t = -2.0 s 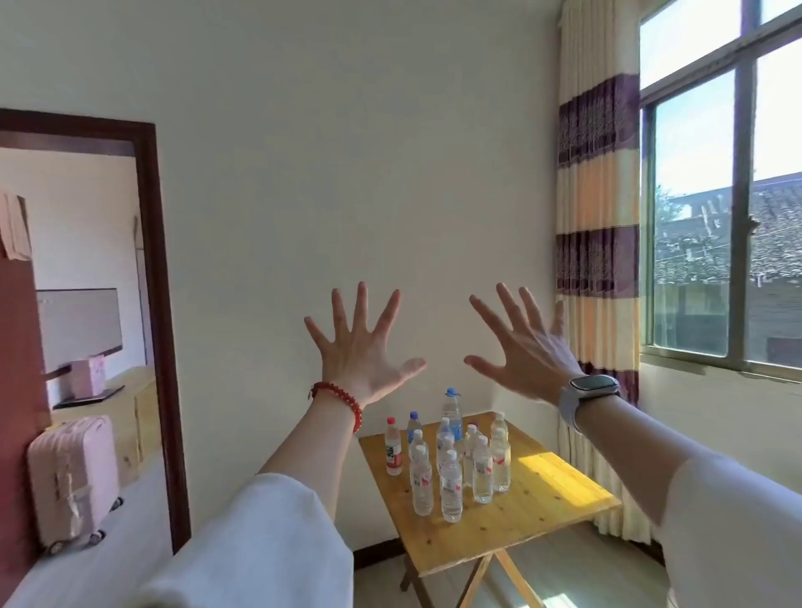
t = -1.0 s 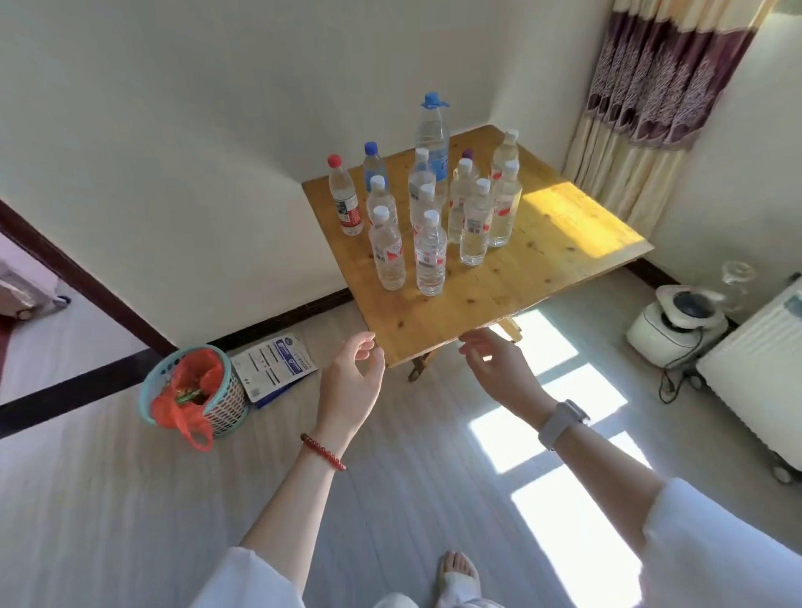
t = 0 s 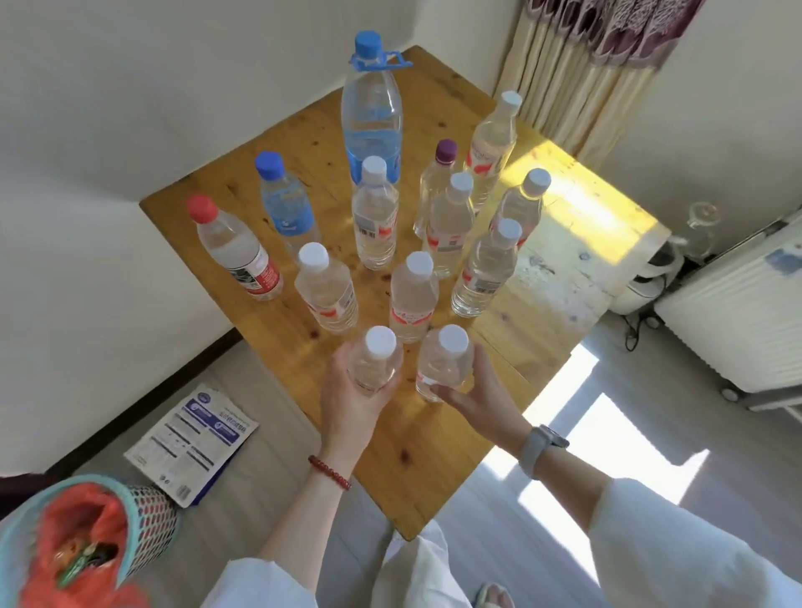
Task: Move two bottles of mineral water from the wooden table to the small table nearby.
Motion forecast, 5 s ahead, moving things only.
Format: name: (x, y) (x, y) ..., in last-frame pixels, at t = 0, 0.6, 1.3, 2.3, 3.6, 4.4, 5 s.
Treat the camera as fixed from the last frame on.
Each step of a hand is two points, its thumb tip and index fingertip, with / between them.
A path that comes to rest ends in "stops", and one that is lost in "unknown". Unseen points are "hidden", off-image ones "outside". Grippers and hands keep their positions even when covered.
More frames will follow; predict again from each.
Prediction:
white-capped water bottle with red label: (375, 361) outside outside hidden hidden hidden hidden
white-capped water bottle with red label: (445, 362) outside outside hidden hidden hidden hidden
left hand: (400, 374)/(364, 335) outside outside unknown
right hand: (429, 383)/(451, 339) outside unknown

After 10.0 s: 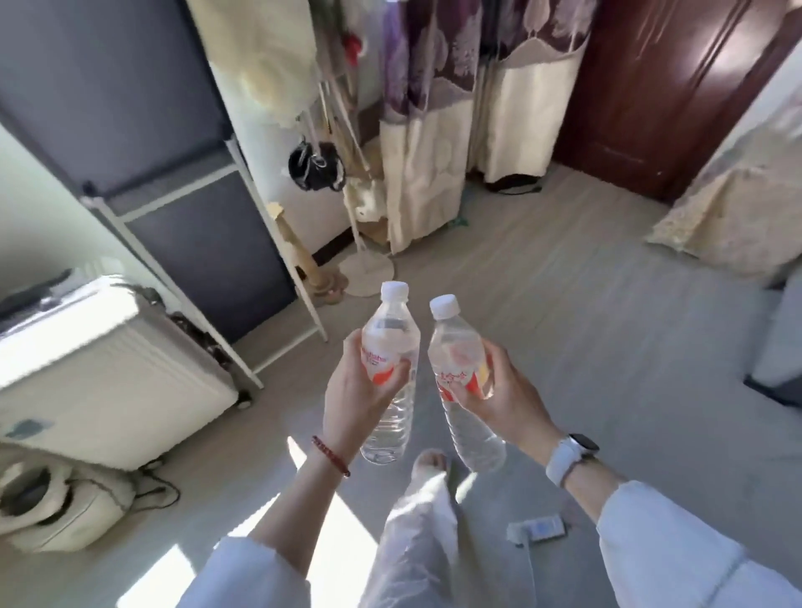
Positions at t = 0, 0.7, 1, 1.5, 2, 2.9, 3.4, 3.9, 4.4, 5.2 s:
white-capped water bottle with red label: (388, 372) (679, 148) (775, 96) outside outside outside outside outside outside outside
white-capped water bottle with red label: (464, 382) (740, 167) outside outside outside outside outside outside outside outside
left hand: (410, 358)/(373, 330) (694, 144)/(675, 135) (791, 91)/(772, 83) outside outside outside outside outside outside outside
right hand: (445, 384)/(470, 342) (730, 162)/(760, 159) outside outside outside outside outside outside outside outside

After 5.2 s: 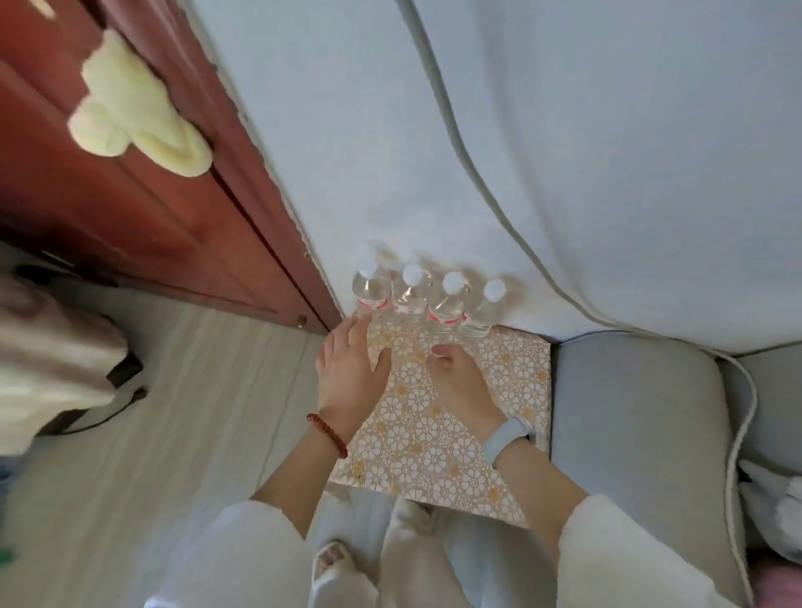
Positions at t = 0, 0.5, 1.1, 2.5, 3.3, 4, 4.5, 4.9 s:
left hand: (388, 344)/(370, 311) outside unknown
right hand: (432, 351)/(434, 341) outside unknown

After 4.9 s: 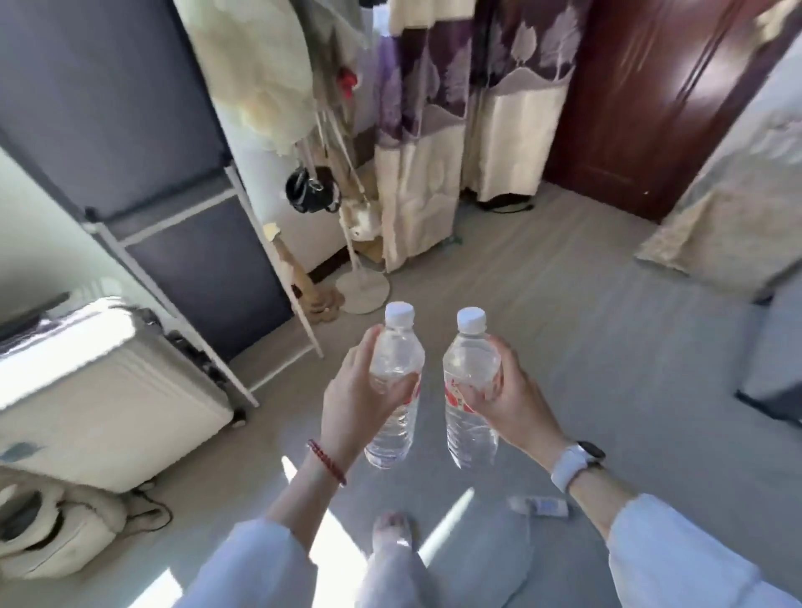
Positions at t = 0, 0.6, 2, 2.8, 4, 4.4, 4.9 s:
white-capped water bottle with red label: (393, 384) (628, 167) (801, 81) (786, 109) (796, 99) (801, 90) hidden
white-capped water bottle with red label: (472, 387) (685, 188) outside outside outside outside hidden
left hand: (425, 372)/(390, 321) (639, 176)/(624, 155) (799, 95)/(789, 86) (773, 128)/(775, 118) (788, 115)/(790, 107) (781, 101)/(775, 97) (679, 82)/(666, 81)
right hand: (460, 381)/(486, 332) (668, 206)/(701, 189) outside (793, 124)/outside (799, 114)/outside outside (702, 80)/(695, 84)

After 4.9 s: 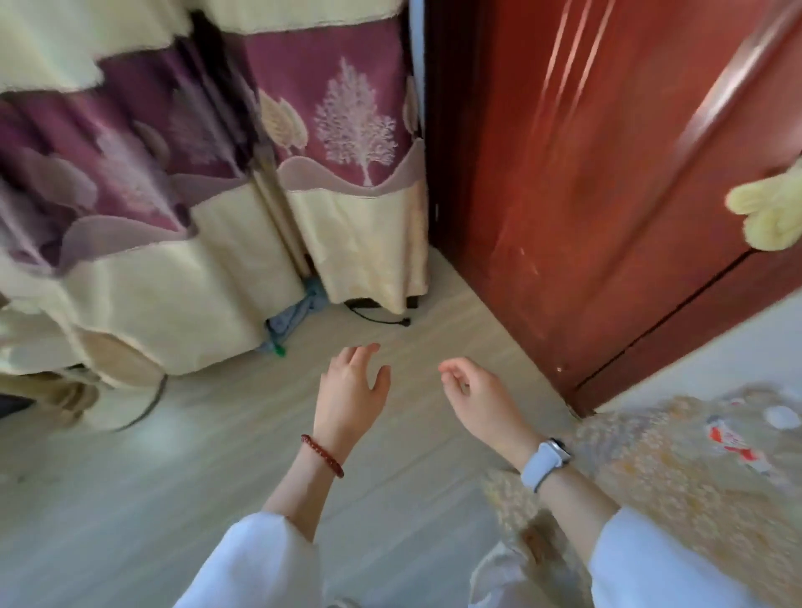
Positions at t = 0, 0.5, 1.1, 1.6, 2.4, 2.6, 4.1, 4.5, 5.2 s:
left hand: (386, 363)/(376, 340) outside unknown
right hand: (445, 374)/(440, 370) outside unknown

